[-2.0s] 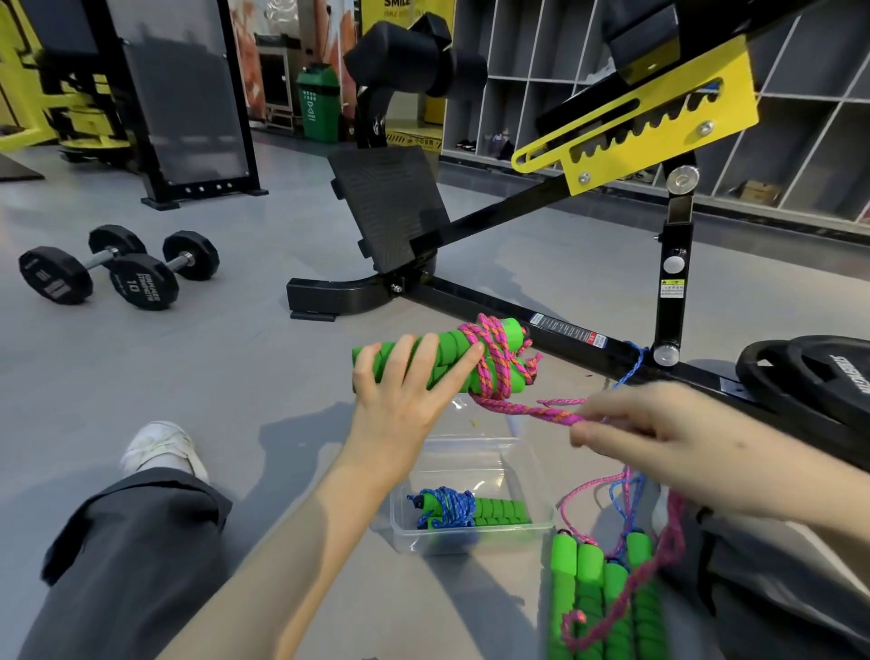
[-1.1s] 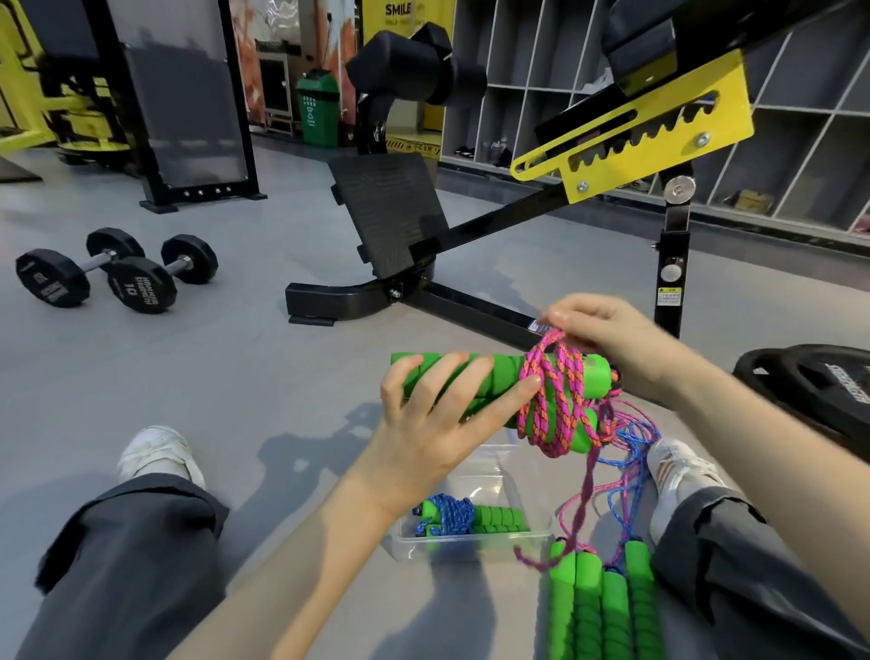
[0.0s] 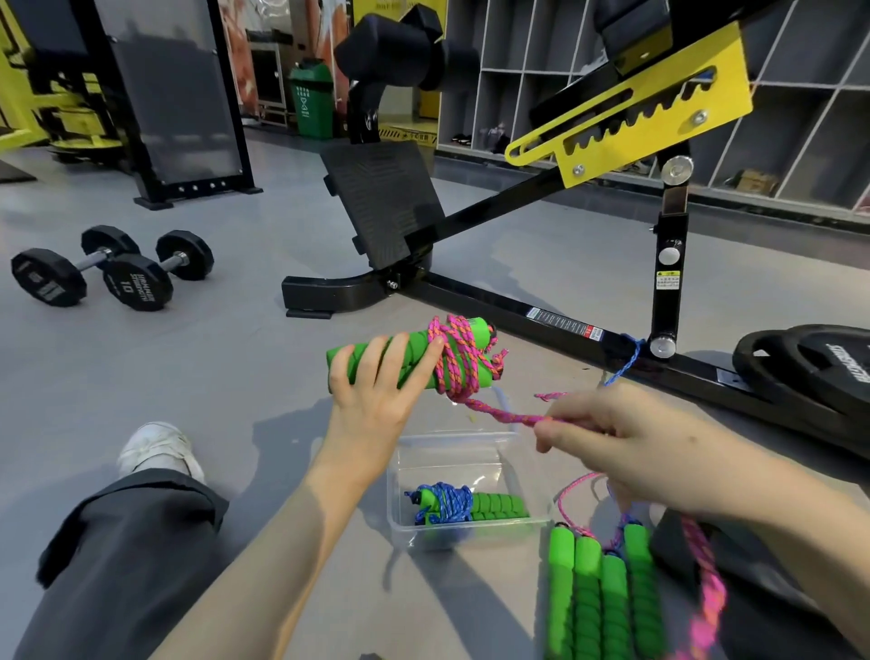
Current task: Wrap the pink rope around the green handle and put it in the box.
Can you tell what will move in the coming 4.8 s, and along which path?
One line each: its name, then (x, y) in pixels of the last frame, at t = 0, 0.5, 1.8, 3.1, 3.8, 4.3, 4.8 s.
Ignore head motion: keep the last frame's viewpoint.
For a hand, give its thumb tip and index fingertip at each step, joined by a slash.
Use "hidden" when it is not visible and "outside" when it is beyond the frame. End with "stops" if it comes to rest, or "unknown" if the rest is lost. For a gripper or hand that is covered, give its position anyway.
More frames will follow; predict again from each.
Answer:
pink jump rope with green handles: (424, 358) (468, 388) (468, 345) (439, 365) (464, 373) (490, 397) (497, 401)
left hand: (368, 372)/(422, 329) (435, 372)/(487, 359) (425, 378)/(469, 318) (405, 370)/(466, 348) (434, 367)/(479, 348) (473, 388)/(521, 381) (463, 390)/(524, 387)
right hand: (529, 419)/(540, 452) (498, 311)/(506, 326) (491, 389)/(494, 416) (498, 438)/(468, 415) (519, 371)/(525, 359) (515, 358)/(502, 327) (524, 336)/(538, 308)

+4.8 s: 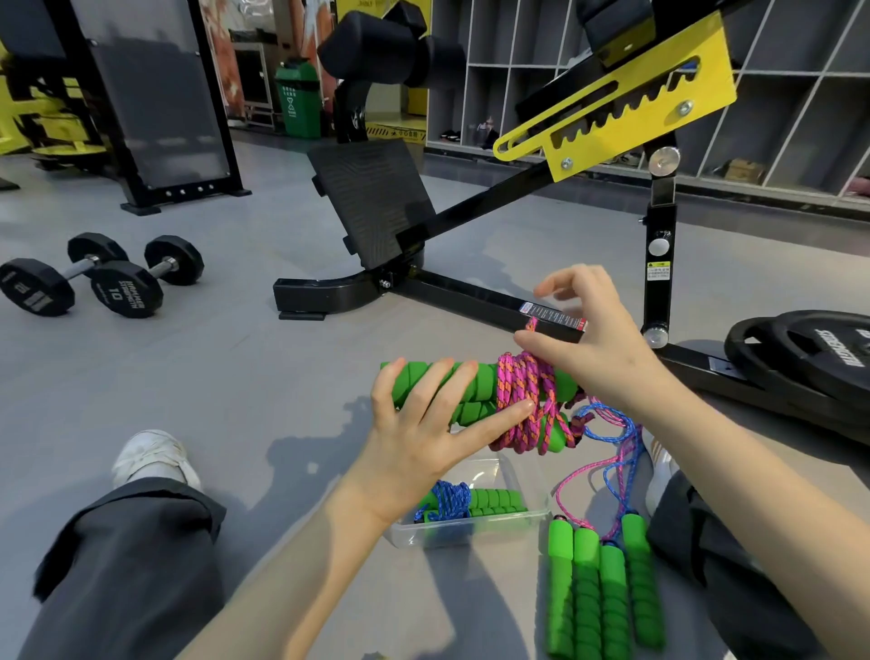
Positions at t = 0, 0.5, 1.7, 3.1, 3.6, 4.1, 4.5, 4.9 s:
pink jump rope with green handles: (489, 397) (482, 393) (472, 433) (458, 465) stops
left hand: (456, 388)/(516, 382) (463, 381)/(509, 368) (450, 418)/(473, 412) (462, 477)/(446, 488) (467, 488)/(459, 487) (474, 497)/(459, 481) stops
right hand: (515, 332)/(528, 304) (510, 410)/(499, 342) (508, 470)/(485, 421) (488, 482)/(468, 444) (475, 462)/(470, 461) (478, 485)/(473, 465) (482, 491)/(475, 467) (480, 494)/(475, 471)

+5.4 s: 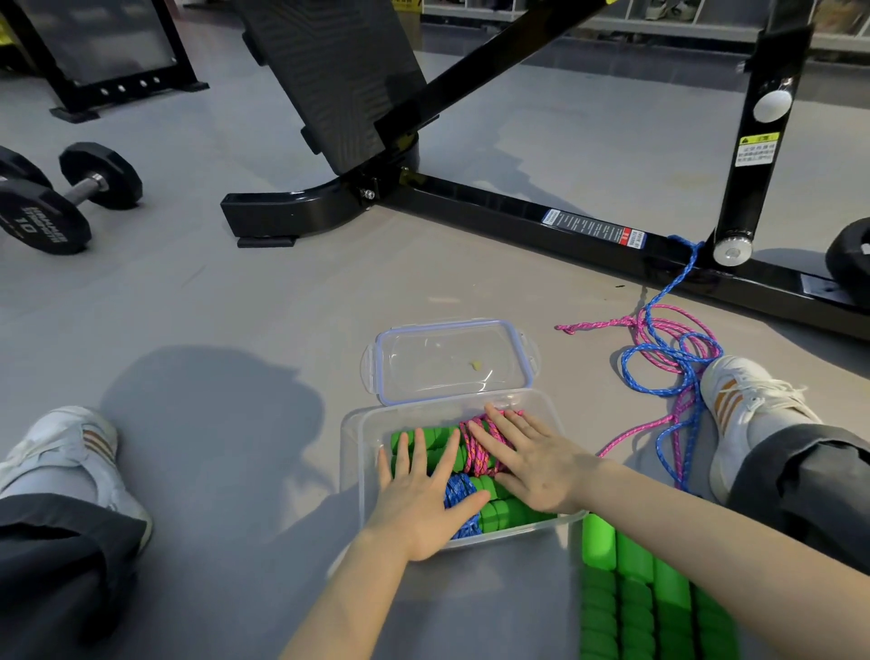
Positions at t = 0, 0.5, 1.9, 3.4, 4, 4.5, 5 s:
pink jump rope with green handles: (457, 448) (456, 448) (459, 446) (434, 467) (435, 475) (428, 479) (426, 525)
clear plastic box: (469, 476) (469, 476) (468, 476) (442, 483) (440, 502) (443, 489) (442, 500)
blue jump rope with green handles: (485, 505) (485, 505) (486, 505) (484, 495) (454, 530) (483, 500) (452, 474)
left hand: (484, 489)/(457, 426) (490, 494)/(484, 436) (489, 489)/(468, 434) (389, 538)/(366, 551) (367, 479)/(356, 441) (376, 558)/(363, 581) (373, 559)/(336, 571)
right hand: (487, 468)/(473, 412) (492, 460)/(488, 427) (484, 476)/(479, 418) (528, 475)/(514, 429) (509, 640)/(464, 592) (506, 536)/(495, 458) (467, 579)/(497, 577)

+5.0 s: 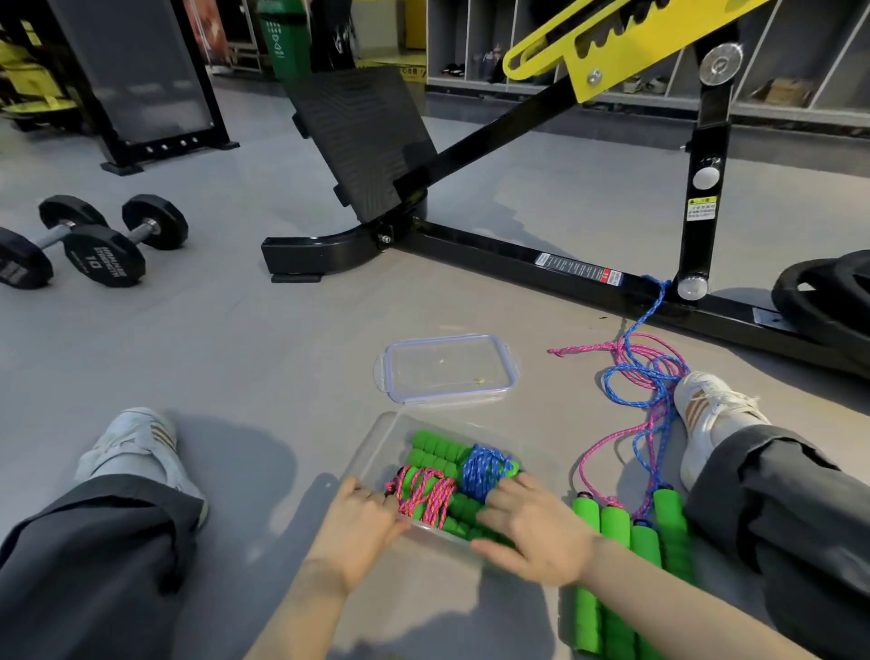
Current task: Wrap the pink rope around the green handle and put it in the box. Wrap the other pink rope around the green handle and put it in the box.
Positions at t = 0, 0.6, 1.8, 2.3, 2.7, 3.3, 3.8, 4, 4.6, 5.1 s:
pink jump rope with green handles: (443, 502) (443, 479) stops
pink jump rope with green handles: (602, 569) (602, 569) (532, 556) (467, 573) (467, 574) (468, 531) (325, 390) (233, 354) (249, 332) (215, 298)
clear plastic box: (455, 483) (439, 458) stops
blue jump rope with green handles: (464, 463) (434, 440) stops
left hand: (400, 530)/(370, 539) (436, 533)/(410, 500) (503, 588)/(527, 535) outside/(467, 544) outside/(477, 540) (392, 617)/(484, 509) (264, 424)/(359, 363) (173, 393)/(268, 321) (212, 396)/(301, 295) (210, 362)/(251, 266)
right hand: (478, 537)/(502, 540) (575, 566)/(504, 476) (599, 630)/(562, 561) (509, 628)/(481, 542) (500, 596)/(482, 521) (519, 571)/(497, 489) (544, 394)/(521, 380) (624, 270)/(616, 278) outside outside

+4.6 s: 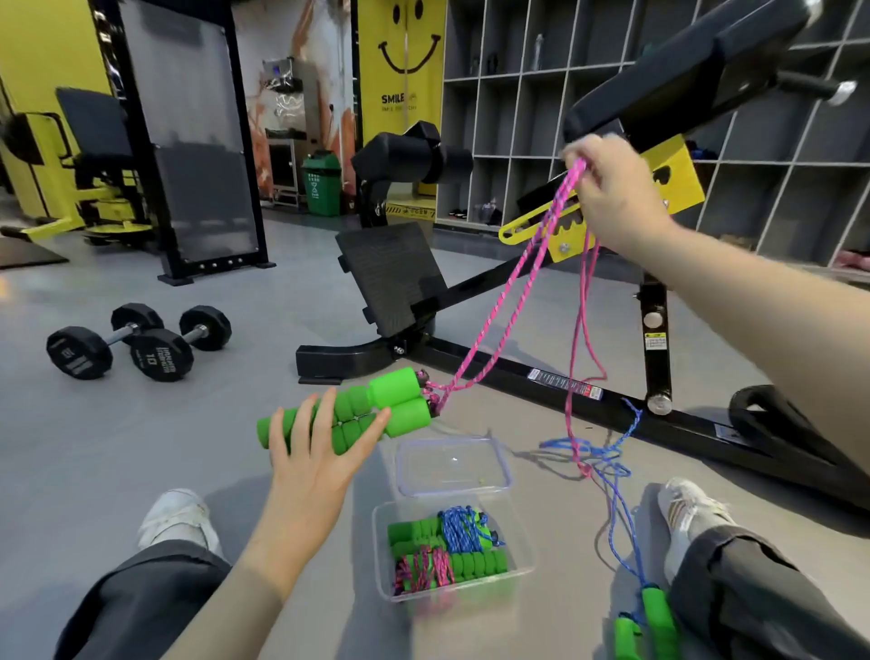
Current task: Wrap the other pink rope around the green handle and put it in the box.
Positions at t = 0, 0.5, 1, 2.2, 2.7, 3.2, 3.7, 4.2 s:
pink jump rope with green handles: (351, 415) (330, 394) (329, 390) (365, 370) (339, 350) (338, 352) (362, 369) (349, 394)
left hand: (293, 465)/(372, 394) (299, 439)/(342, 375) (300, 438)/(338, 376) (335, 414)/(372, 359) (303, 394)/(345, 331) (292, 401)/(343, 331) (315, 418)/(366, 350) (294, 443)/(356, 370)
right hand: (580, 161)/(565, 163) (585, 171)/(576, 182) (525, 458)/(532, 475) (539, 415)/(558, 438) (565, 295)/(561, 316) (555, 230)/(547, 218) (629, 156)/(605, 135) (551, 439)/(514, 376)

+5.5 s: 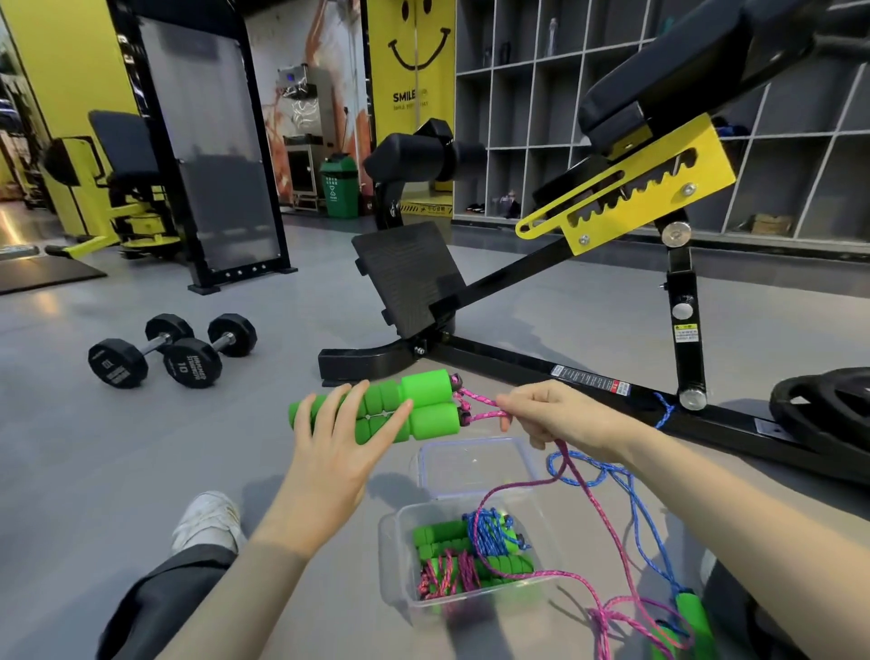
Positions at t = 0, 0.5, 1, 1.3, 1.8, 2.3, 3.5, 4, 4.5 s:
pink jump rope with green handles: (383, 410) (431, 402) (415, 404) (417, 414) (438, 421) (499, 425) (447, 448) (472, 462) (514, 475)
left hand: (322, 453)/(389, 387) (368, 429)/(426, 374) (377, 419)/(406, 377) (380, 420)/(408, 385) (402, 417)/(434, 388) (446, 417)/(482, 387) (419, 443)/(439, 417) (435, 455)/(467, 431) (481, 464)/(512, 445)
right hand: (492, 391)/(501, 429) (535, 403)/(527, 432) (480, 465)/(481, 471) (505, 463)/(512, 467) (473, 376)/(497, 392) (510, 306)/(509, 355) (518, 476)/(513, 482) (521, 452)/(517, 454) (501, 368)/(502, 396)

